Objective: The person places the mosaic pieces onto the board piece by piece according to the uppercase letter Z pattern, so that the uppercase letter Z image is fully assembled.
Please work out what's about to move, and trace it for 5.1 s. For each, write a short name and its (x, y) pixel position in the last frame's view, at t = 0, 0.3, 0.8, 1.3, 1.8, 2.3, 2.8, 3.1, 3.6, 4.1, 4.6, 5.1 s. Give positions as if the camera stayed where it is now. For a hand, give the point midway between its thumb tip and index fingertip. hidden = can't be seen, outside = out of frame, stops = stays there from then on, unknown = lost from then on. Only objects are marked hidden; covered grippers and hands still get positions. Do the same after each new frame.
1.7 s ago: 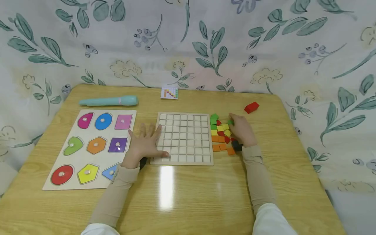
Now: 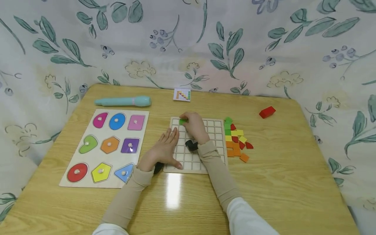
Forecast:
green square tile: (227, 127) (227, 127) (229, 124) (230, 121) (228, 121) (222, 119) (194, 121) (185, 127) (186, 126) (189, 125) stops
right hand: (178, 120) (185, 117) (225, 118) (222, 120) (226, 118) (220, 115) (190, 118) (182, 121) (182, 125) (186, 121) (184, 122) (180, 121)

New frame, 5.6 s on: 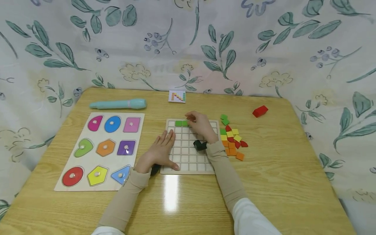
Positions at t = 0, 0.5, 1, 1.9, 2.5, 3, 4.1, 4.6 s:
green square tile: (226, 122) (225, 121) (224, 120) (197, 122) (192, 124) stops
green square tile: (224, 117) (224, 117) (224, 117) (224, 117) (224, 117) (221, 121) (198, 123) (200, 124)
right hand: (182, 119) (208, 112) (218, 116) (190, 118) (195, 116) (216, 118) (192, 120) (197, 120)

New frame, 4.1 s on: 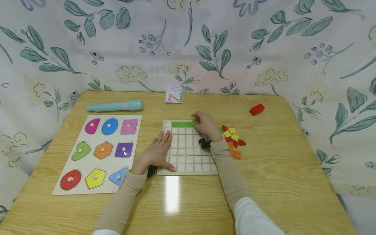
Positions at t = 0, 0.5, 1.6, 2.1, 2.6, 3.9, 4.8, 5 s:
green square tile: (221, 131) hidden (219, 124) (210, 122) (203, 124) stops
yellow square tile: hidden hidden hidden hidden hidden (219, 125) (196, 130) (196, 130)
right hand: (189, 120) (194, 120) (215, 122) (205, 120) (198, 121) (212, 123) (191, 128) (194, 125)

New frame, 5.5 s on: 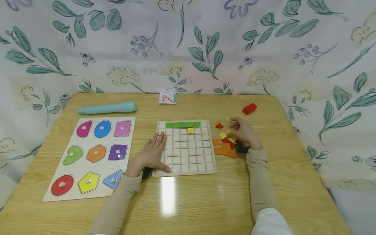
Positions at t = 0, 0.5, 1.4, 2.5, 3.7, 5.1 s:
yellow square tile: (228, 132) (223, 128) (184, 136) stops
yellow square tile: (223, 135) (223, 135) (223, 135) (220, 134) (183, 139) (177, 144)
right hand: (225, 126) (219, 125) (177, 133) (213, 128) (176, 137) (234, 133)

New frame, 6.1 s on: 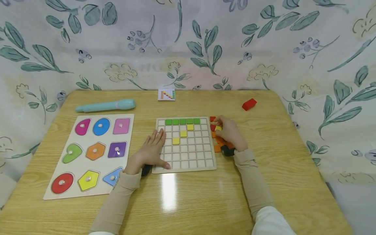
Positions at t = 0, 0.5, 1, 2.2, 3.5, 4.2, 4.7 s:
yellow square tile: (218, 129) (193, 137) (170, 147) stops
orange square tile: (231, 147) (231, 147) (231, 147) (228, 143) (174, 151) (168, 157) (168, 157)
right hand: (211, 127) (186, 136) (163, 147) (219, 134) (170, 152) (185, 137) (213, 135)

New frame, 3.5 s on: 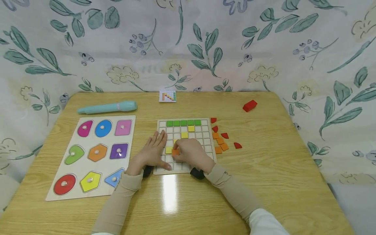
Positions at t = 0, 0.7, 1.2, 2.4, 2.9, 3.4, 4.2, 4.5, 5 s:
orange square tile: (175, 152) (169, 158) stops
orange square tile: (215, 136) (216, 136) (216, 136) (180, 154) (177, 157) stops
orange square tile: (220, 140) (220, 140) (220, 140) (220, 140) (220, 140) (223, 142) (219, 139) (198, 148) (185, 157)
right hand: (171, 153) (186, 138) (214, 136) (175, 152) (178, 147) (218, 140) (214, 138) (194, 146) (181, 155)

